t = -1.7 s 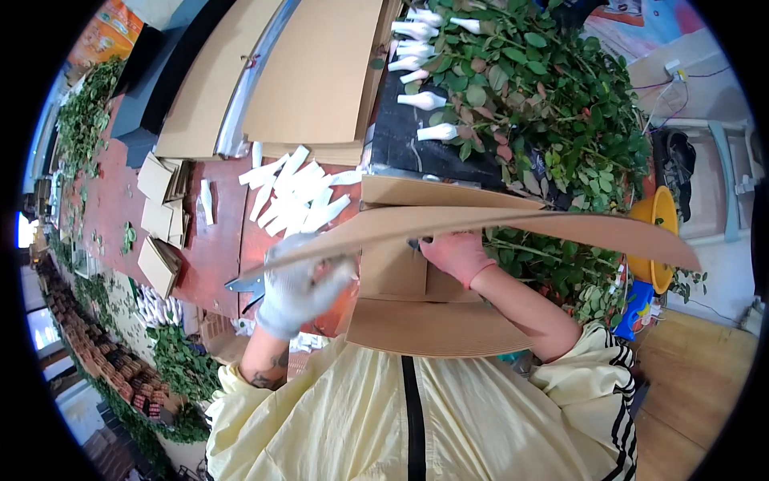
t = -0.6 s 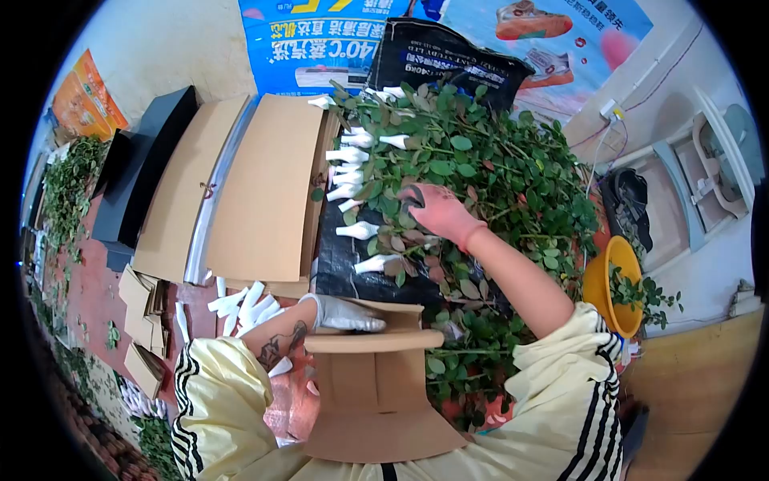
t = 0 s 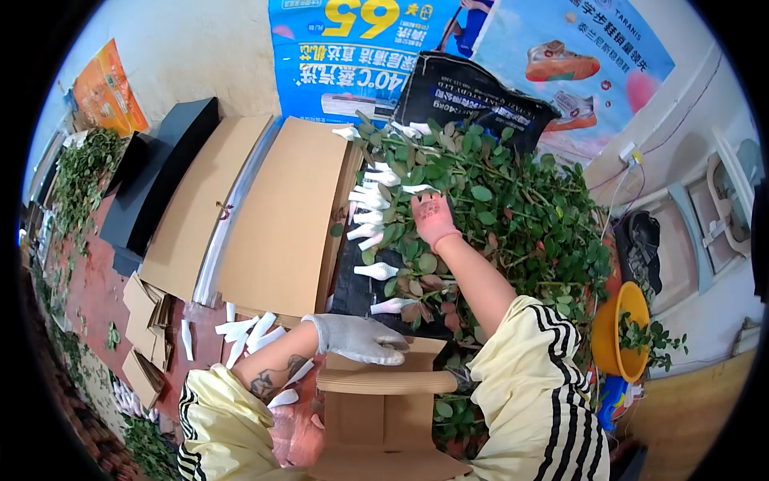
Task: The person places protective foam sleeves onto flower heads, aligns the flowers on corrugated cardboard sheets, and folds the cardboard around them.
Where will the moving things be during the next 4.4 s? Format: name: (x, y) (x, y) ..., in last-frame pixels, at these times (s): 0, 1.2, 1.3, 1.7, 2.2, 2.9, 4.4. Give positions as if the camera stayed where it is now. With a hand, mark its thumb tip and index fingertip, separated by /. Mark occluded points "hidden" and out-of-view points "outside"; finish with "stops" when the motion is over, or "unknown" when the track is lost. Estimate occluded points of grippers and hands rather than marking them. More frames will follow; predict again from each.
bunch of pink roses: (463, 198) (489, 185) (481, 190) (469, 193) (466, 205) (560, 114) (718, 187)
left hand: (404, 363)/(404, 346) (382, 228)/(383, 202) (380, 227)/(379, 205) (380, 223)/(383, 204) (410, 207)/(400, 221) (464, 327)/(464, 296) (393, 262)/(413, 238)
right hand: (422, 210)/(419, 199) (473, 188)/(480, 161) (462, 196)/(469, 166) (450, 198)/(451, 171) (448, 202)/(446, 176) (560, 108)/(569, 95) unknown

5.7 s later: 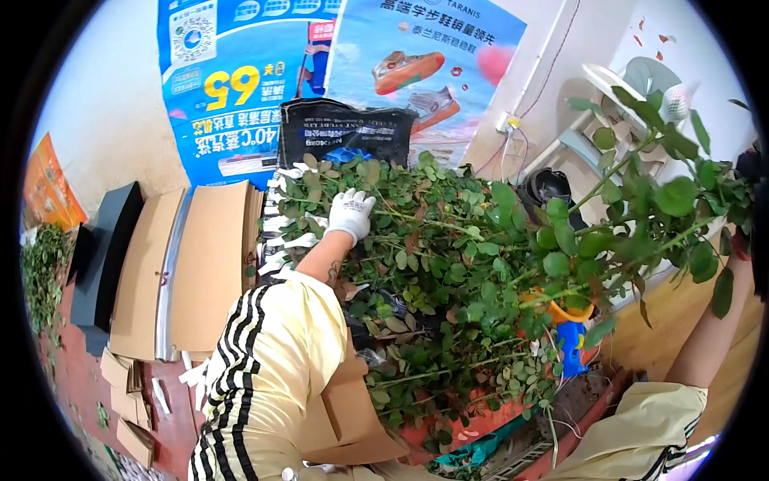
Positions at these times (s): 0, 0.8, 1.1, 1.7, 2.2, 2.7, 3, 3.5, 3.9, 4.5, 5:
bunch of pink roses: (679, 222) (681, 231) (680, 226) (629, 158) (619, 178) (625, 183) (656, 203) (704, 188) (421, 304) (380, 393) (322, 447)
long leafy rose stem: (439, 222) (415, 186) (417, 171) (404, 188) (389, 210) (381, 206) (351, 212) (353, 221) hidden hidden hidden
left hand: (367, 218)/(372, 201) (362, 179)/(356, 174) (347, 165)/(340, 161) (380, 202)/(372, 180) (373, 225)/(360, 206) (337, 180)/(346, 180) (258, 190)/(266, 187) (297, 248)/(305, 232) (360, 472)/(297, 419) outside outside
right hand: (747, 181)/(745, 165) (744, 192)/(744, 176) (741, 200)/(741, 182) (682, 139)/(676, 116) (684, 163)/(675, 136) (691, 168)/(687, 148) (719, 183)/(717, 163) (715, 194)/(711, 169) (446, 303)/(403, 255) (413, 331)/(382, 312) (324, 437)/(290, 417)

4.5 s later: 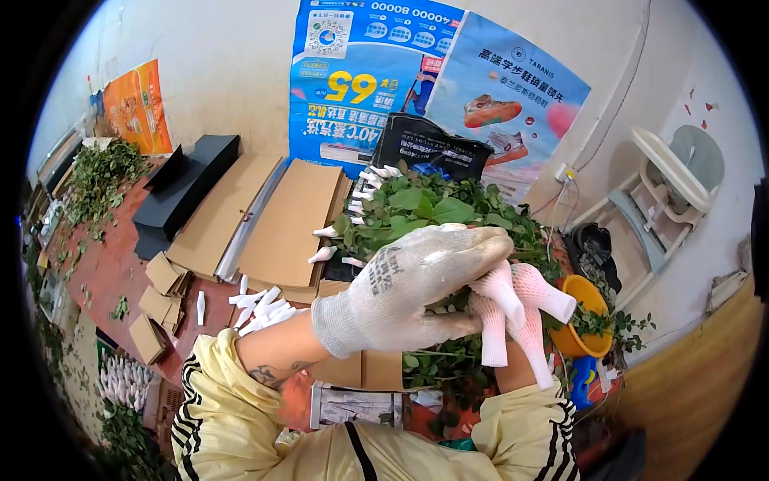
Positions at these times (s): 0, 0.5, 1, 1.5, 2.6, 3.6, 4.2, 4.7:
bunch of pink roses: (463, 247) (417, 276) (436, 274) (460, 270) (433, 286) (604, 127) (406, 346) (411, 348)
left hand: (471, 322)/(505, 240) (415, 357)/(439, 288) (431, 351)/(447, 271) (455, 331)/(436, 219) (436, 352)/(443, 296) (294, 334)/(308, 309) (310, 374)/(320, 371) (308, 376)/(318, 375)
right hand: (478, 243)/(461, 232) (407, 291)/(390, 271) (416, 300)/(401, 275) (419, 286)/(406, 255) (406, 300)/(395, 270) (669, 143)/(665, 127) (403, 344)/(391, 326) (390, 356)/(382, 332)

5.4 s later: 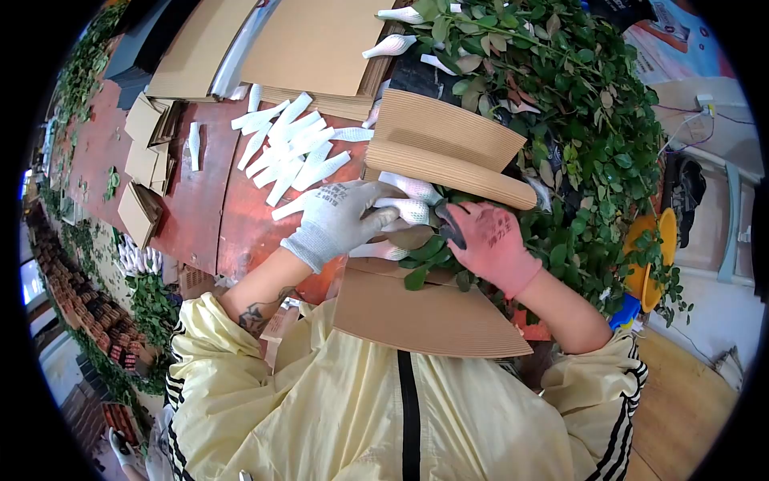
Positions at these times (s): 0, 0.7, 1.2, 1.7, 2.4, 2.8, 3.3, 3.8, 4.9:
white foam sleeve: (379, 250) (387, 246) (384, 254) (382, 261) (392, 259) (382, 259) (379, 260) (361, 254) (231, 268)
white foam sleeve: hidden hidden hidden hidden hidden (396, 236) (384, 236) stops
left hand: (393, 222)/(392, 199) (381, 233)/(371, 225) (382, 253)/(371, 221) (383, 244)/(371, 221) (382, 265)/(408, 229) (378, 242)/(389, 220) (359, 260)/(360, 247) (341, 258)/(347, 243) (372, 268)/(379, 252)
right hand: (450, 249)/(449, 219) (453, 253)/(455, 226) (447, 272)/(438, 234) (422, 275)/(424, 254) (454, 228)/(446, 211) (418, 278)/(415, 250) (420, 271)/(419, 256) (423, 262)/(419, 252) (423, 263)/(411, 234)

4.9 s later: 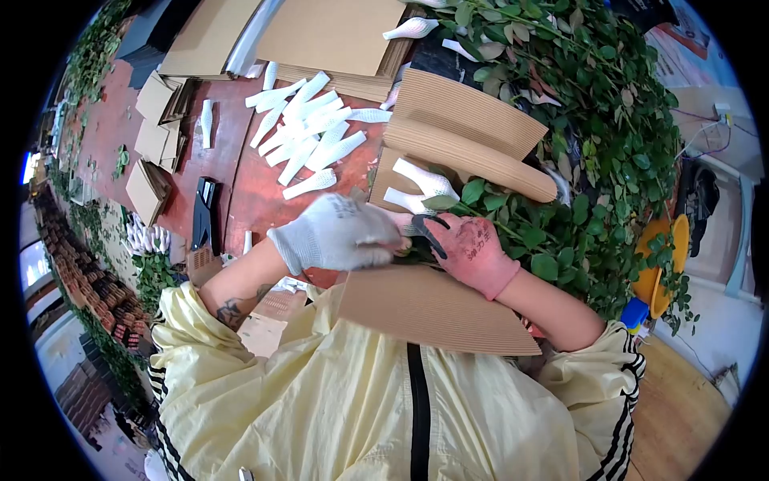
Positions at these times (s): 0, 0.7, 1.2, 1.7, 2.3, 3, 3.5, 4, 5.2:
white foam sleeve: (394, 220) (353, 199) (319, 181) (319, 181) (319, 181) (319, 181) (319, 181) hidden hidden
white foam sleeve: (411, 201) (411, 201) (412, 201) (408, 204) (410, 202) (402, 198) (407, 202) (333, 168) (333, 168)
white foam sleeve: (427, 179) (427, 179) (427, 179) (427, 179) (427, 179) (427, 179) (427, 179) (427, 179) (404, 181)
left hand: (385, 251)/(393, 235) (352, 222)/(368, 206) (388, 252)/(400, 242) (387, 255)/(393, 249) (382, 256)/(392, 247) (384, 254)/(391, 249) (368, 203)/(376, 196) (380, 219)/(405, 201) (391, 226)/(412, 208)
right hand: (437, 250)/(427, 219) (436, 247)/(427, 221) (444, 229)/(447, 199) (439, 229)/(443, 196) (437, 226)/(437, 195) (435, 227)/(435, 194) (439, 225)/(436, 197) (441, 220)/(435, 204) (445, 206)/(440, 182)

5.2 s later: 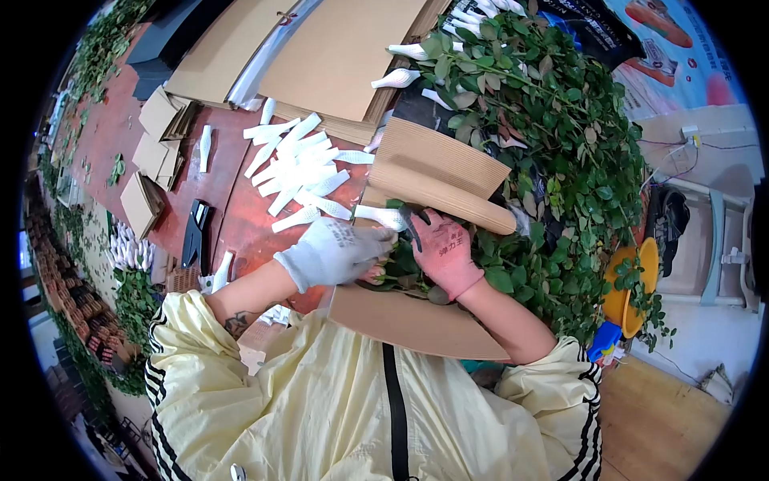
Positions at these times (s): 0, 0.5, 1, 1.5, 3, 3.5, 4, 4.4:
bunch of pink roses: (478, 260) (484, 267) (501, 275) (460, 252) (487, 262) stops
single sleeved rose: hidden hidden hidden (485, 66) (523, 105) (626, 35) (508, 153) (508, 153)
white foam sleeve: (382, 216) (380, 214) (347, 195) stops
left hand: (370, 255)/(389, 240) (348, 208)/(356, 197) (386, 241)/(401, 221) (380, 236)/(392, 220) (385, 246)/(398, 224) stops
right hand: (418, 239)/(414, 218) (418, 237)/(418, 216) (421, 243)/(420, 230) (423, 248)/(423, 222) (469, 65)/(469, 53) (631, 20)/(629, 11) (523, 100)/(521, 98) (532, 94)/(531, 87)

